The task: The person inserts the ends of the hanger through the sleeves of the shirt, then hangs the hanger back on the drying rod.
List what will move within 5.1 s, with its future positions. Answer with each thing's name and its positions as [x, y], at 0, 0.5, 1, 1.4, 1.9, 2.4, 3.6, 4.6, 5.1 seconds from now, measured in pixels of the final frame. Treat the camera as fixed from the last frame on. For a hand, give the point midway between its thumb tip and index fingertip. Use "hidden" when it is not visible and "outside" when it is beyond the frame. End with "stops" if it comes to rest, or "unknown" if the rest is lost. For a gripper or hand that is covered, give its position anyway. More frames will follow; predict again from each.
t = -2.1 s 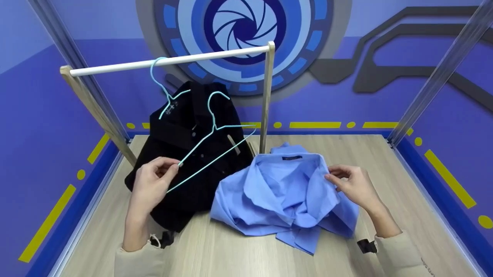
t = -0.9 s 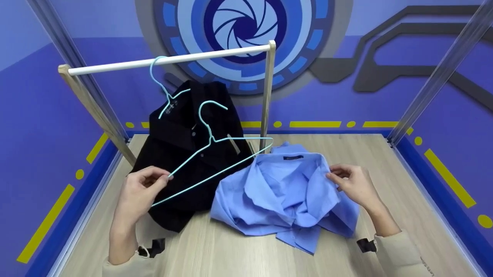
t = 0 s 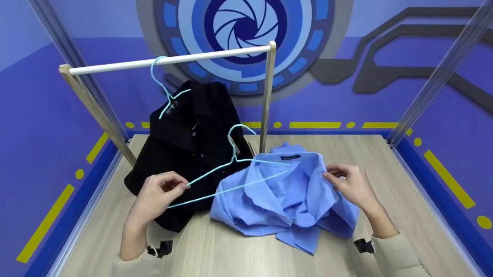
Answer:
turquoise wire hanger: [234, 159] [248, 165] [260, 166] [267, 165] [274, 165] [279, 164] [290, 161] [299, 161] [302, 162]
left hand: [190, 190] [205, 191] [217, 192] [225, 192] [234, 191] [239, 191] [252, 188] [261, 189] [262, 190]
right hand: [325, 174] [323, 175] [321, 176] [319, 177] [317, 177] [315, 177] [308, 181] [305, 179] [308, 165]

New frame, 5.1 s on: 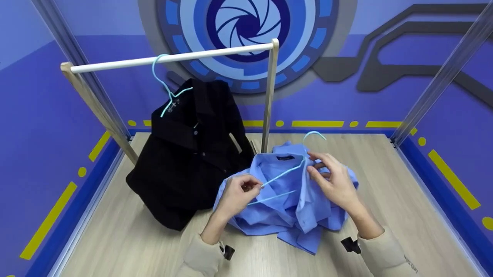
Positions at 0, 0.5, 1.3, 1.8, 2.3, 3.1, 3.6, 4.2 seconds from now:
turquoise wire hanger: [304, 162] [309, 165] [313, 165] [315, 165] [319, 163] stops
left hand: [264, 189] [269, 191] [270, 192] [271, 191] [255, 177] [246, 184] [254, 189] [253, 189]
right hand: [311, 165] [307, 166] [311, 166] [312, 166] [319, 164] [324, 159] stops

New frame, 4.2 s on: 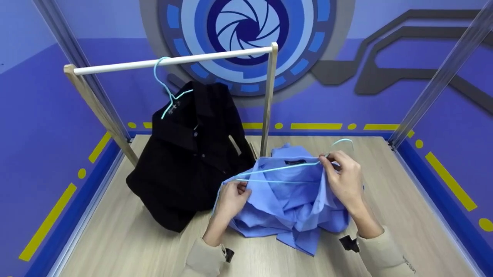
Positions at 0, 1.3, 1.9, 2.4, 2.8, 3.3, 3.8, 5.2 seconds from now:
turquoise wire hanger: [320, 162] [322, 161] [319, 162] [317, 164] [314, 165] [311, 164] [311, 165] [305, 166]
left hand: [252, 191] [232, 173] [232, 170] [238, 171] [245, 174] [261, 186] stops
right hand: [322, 161] [325, 160] [322, 161] [319, 164] [315, 165] [314, 165] [313, 165] [306, 165]

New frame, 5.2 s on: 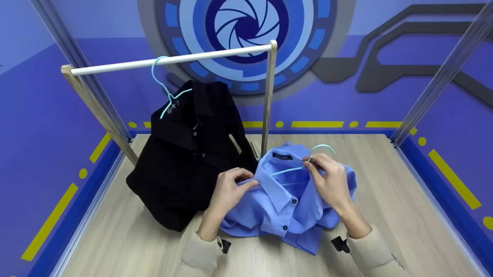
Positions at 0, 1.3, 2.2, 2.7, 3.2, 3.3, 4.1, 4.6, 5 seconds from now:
turquoise wire hanger: [306, 165] [303, 164] [294, 162] [296, 160] [295, 160] [294, 159] [274, 150] [263, 144] [256, 141]
light blue collared shirt: [288, 195] [288, 196] [288, 197] [288, 197] [288, 197] [287, 197] [281, 193] [276, 190] [271, 188]
left hand: [259, 183] [258, 184] [253, 184] [254, 190] [253, 193] [252, 192] [236, 188] [228, 186] [221, 186]
right hand: [307, 164] [309, 163] [313, 167] [315, 164] [314, 162] [313, 162] [330, 150] [334, 155] [326, 163]

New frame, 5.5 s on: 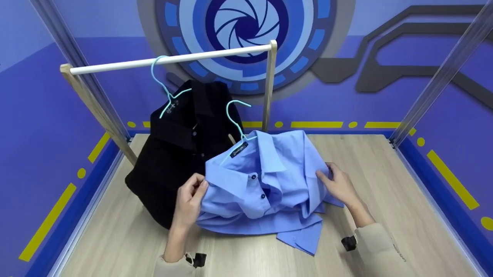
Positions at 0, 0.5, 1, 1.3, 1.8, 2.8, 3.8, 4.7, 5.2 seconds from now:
turquoise wire hanger: [243, 139] [231, 139] [217, 134] [210, 132] [199, 131] [180, 118] [185, 104] [196, 94] [200, 91]
light blue collared shirt: [265, 186] [258, 186] [251, 183] [247, 182] [241, 181] [231, 174] [231, 166] [234, 163] [235, 163]
left hand: [211, 186] [200, 188] [189, 187] [184, 188] [174, 189] [165, 184] [167, 169] [177, 155] [180, 150]
right hand: [321, 171] [320, 175] [316, 174] [311, 173] [305, 173] [296, 181] [288, 189] [273, 196] [268, 197]

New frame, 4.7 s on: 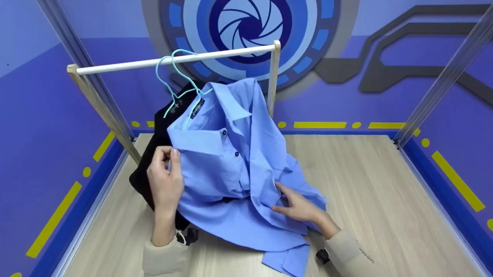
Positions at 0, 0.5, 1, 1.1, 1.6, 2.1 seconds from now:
turquoise wire hanger: [200, 94] [204, 91] [210, 93] stops
left hand: [180, 154] [184, 149] [188, 147] [188, 147] [189, 146] [184, 145]
right hand: [276, 196] [270, 197] [265, 200] [264, 200] [260, 198] [258, 196]

